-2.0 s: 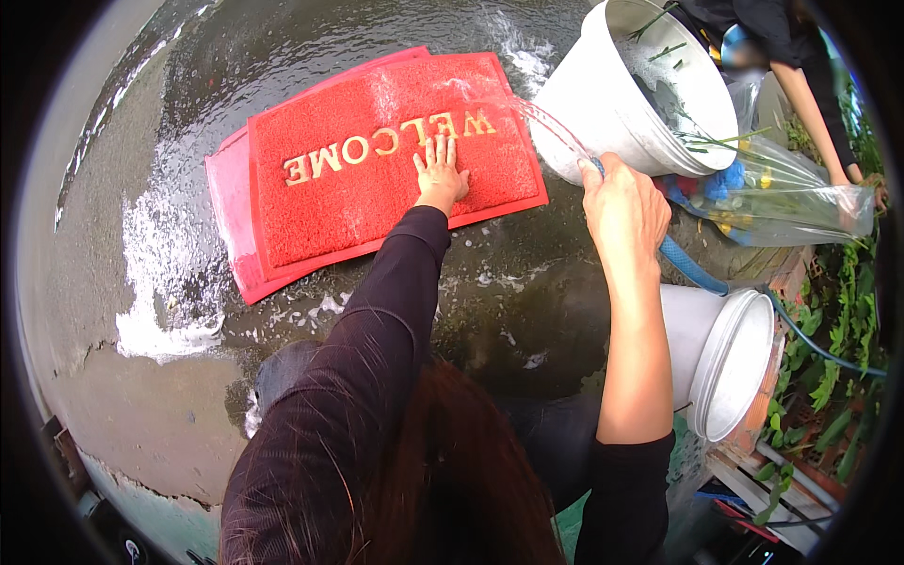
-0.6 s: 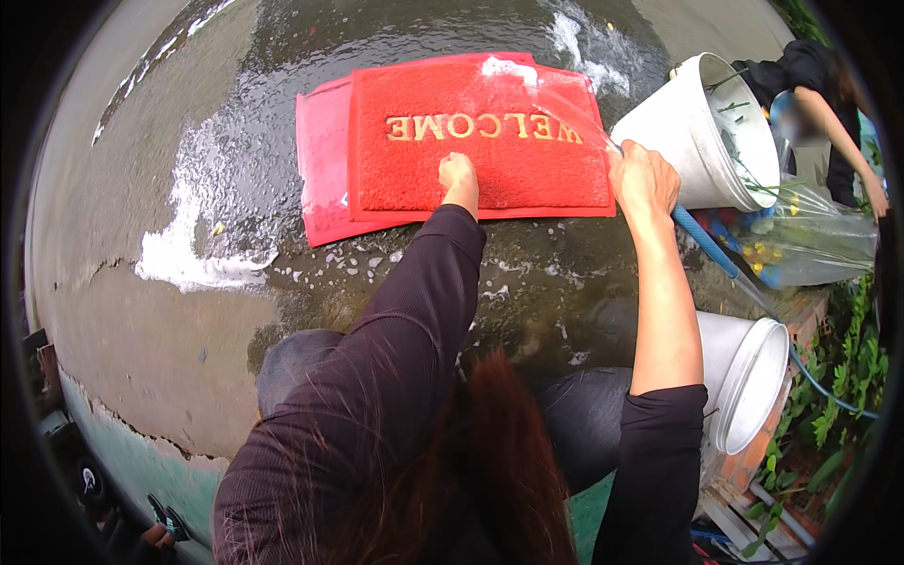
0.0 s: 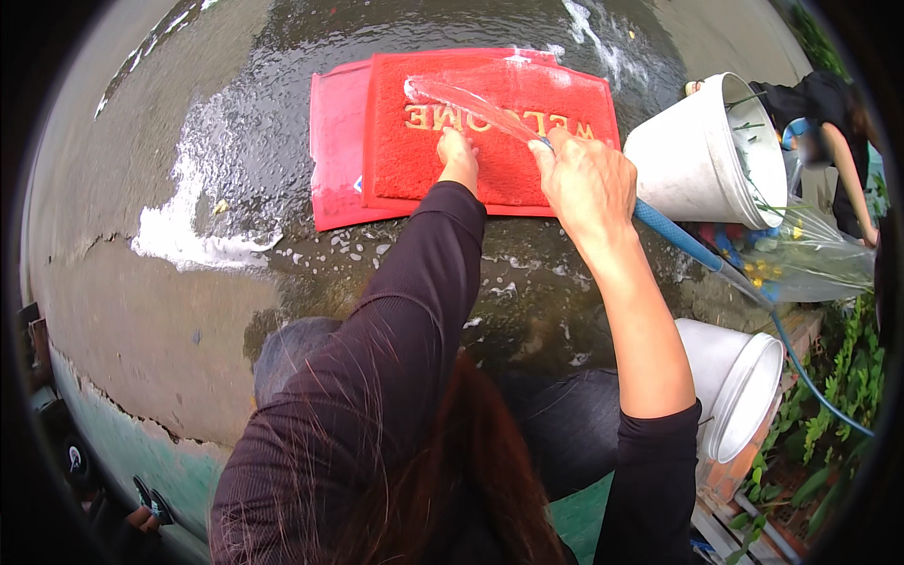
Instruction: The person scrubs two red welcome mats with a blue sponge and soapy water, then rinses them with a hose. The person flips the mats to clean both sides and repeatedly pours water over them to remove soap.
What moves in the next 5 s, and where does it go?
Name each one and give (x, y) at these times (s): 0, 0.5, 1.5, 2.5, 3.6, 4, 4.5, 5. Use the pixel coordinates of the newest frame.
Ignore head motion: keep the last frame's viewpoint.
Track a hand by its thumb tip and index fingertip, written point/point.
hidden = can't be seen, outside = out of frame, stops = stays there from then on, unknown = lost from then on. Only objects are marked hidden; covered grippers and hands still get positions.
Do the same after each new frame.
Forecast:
blue garden hose: (647, 215) (656, 205) (709, 245) (683, 276) (652, 288) (636, 272) (644, 207) (650, 222)
left hand: (443, 125)/(455, 128) (417, 115)/(433, 115) (444, 123)/(456, 124) (482, 206)/(474, 208) (384, 190)/(404, 194) (379, 197)/(399, 194) (443, 192)/(444, 202) (531, 163)/(559, 158)
right hand: (536, 148)/(556, 152) (550, 129)/(569, 139) (667, 175)/(675, 186) (650, 228)/(648, 236) (547, 246)/(565, 251) (524, 233)/(544, 233) (543, 146)/(559, 150) (579, 143)/(593, 131)

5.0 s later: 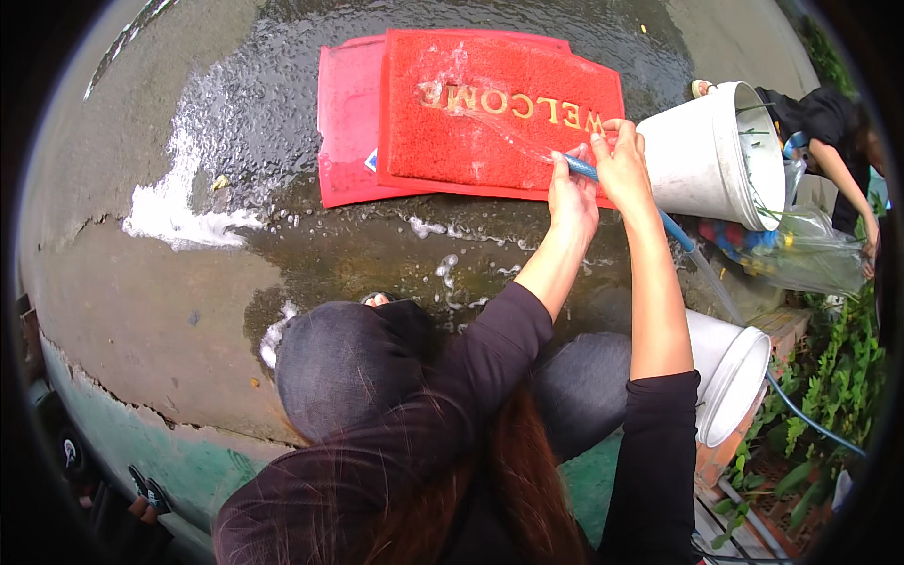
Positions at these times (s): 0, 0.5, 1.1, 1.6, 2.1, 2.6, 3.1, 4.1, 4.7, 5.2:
blue garden hose: (658, 216) (602, 191) (601, 185) (600, 183) (603, 180) (619, 190) (639, 211) (619, 190) (626, 194) (592, 207)
left hand: (546, 150)/(573, 147) (529, 130)/(554, 122) (571, 150)/(531, 137) (573, 146)/(533, 125) (584, 141)/(547, 114) (607, 151)/(577, 120) (635, 172)/(614, 139) (621, 165)/(606, 126) (630, 166)/(615, 131) (571, 156)/(553, 133)
right hand: (597, 135)/(610, 125) (604, 201)/(607, 219) (599, 194)/(606, 192) (599, 194)/(605, 193) (604, 197)/(611, 196) (617, 210)/(629, 206) (633, 232)/(646, 232) (617, 203)/(628, 213) (623, 208)/(635, 214) (575, 141)/(575, 147)

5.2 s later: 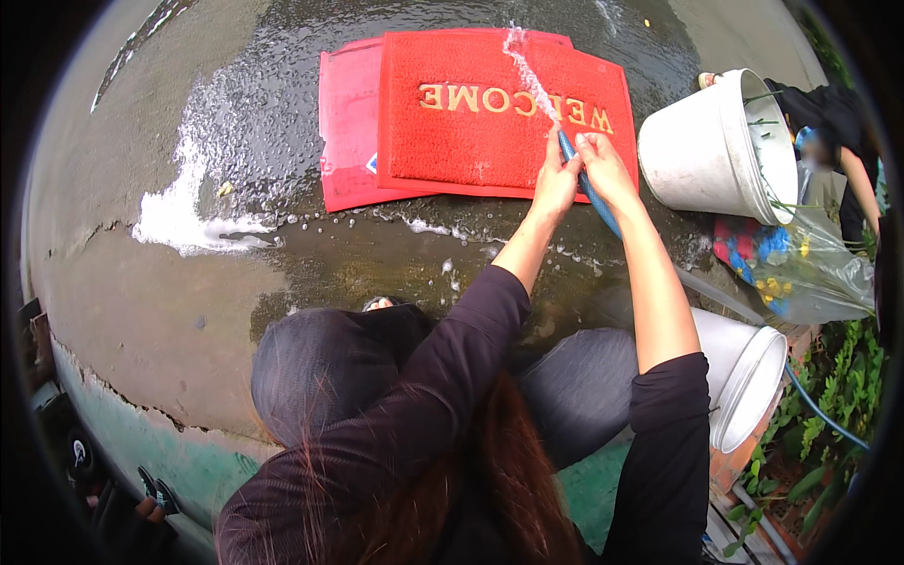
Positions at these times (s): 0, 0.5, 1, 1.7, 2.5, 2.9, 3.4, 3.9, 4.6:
red WELCOME mat: (506, 110) (506, 110) (506, 110) (554, 99) outside (501, 75) (506, 99) stops
blue garden hose: (599, 205) (638, 223) (667, 216) (701, 244) (725, 269) (729, 279) (685, 235) (670, 212) (710, 238)
blue and white scrub sponge: (373, 164) (373, 164) (373, 164) (373, 164) (373, 164) (373, 164) (373, 164) (373, 164) (443, 147)
left hand: (575, 152)/(556, 129) (458, 123)/(474, 113) (407, 124)/(370, 118) outside/(487, 3) unknown
right hand: (578, 135)/(579, 142) (516, 152)/(526, 157) (606, 150)/(615, 155) (645, 169)/(651, 173) (690, 186)/(696, 190) (697, 196)/(702, 198) (627, 181)/(628, 184) (603, 140)/(606, 142) (653, 156)/(662, 165)

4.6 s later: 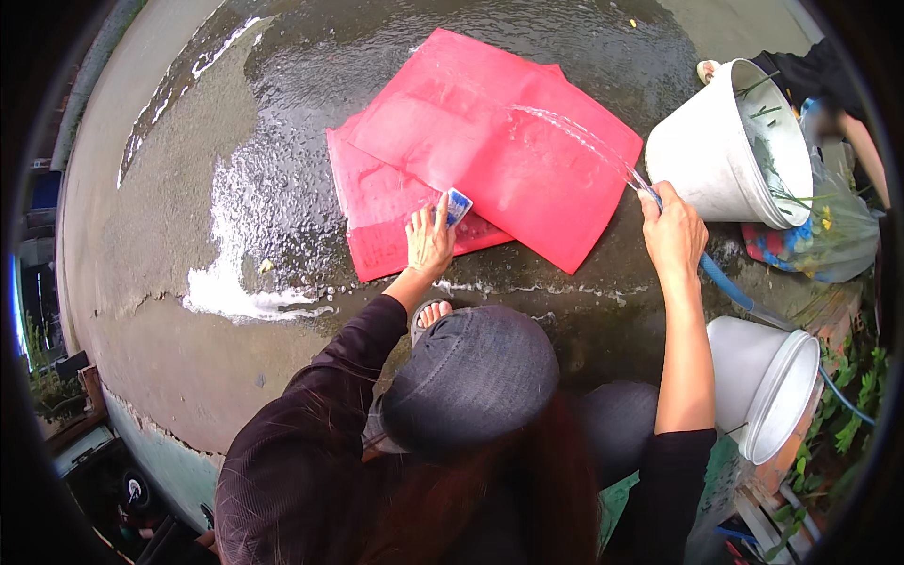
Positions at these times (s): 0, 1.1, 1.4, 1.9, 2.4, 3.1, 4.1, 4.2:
blue garden hose: (712, 270) (715, 214) (739, 225) (741, 220) (742, 230) (734, 239) (706, 198) (708, 200)
blue and white scrub sponge: (453, 209) (505, 186) (525, 62) (544, 66) (516, 89) (608, 190) (376, 124) (361, 120)
left hand: (452, 228)/(444, 192) (500, 199)/(521, 176) (532, 74)/(530, 52) (543, 79)/(552, 59) (518, 107)/(523, 80) (589, 198)/(621, 188) (388, 139)/(380, 117) (378, 132)/(367, 112)
right hand: (645, 194)/(656, 200) (647, 149)/(657, 154) (681, 172)/(688, 176) (685, 164)/(693, 169) (690, 169)/(697, 174) (674, 187)/(682, 191) (629, 145)/(639, 155) (628, 146)/(638, 157)

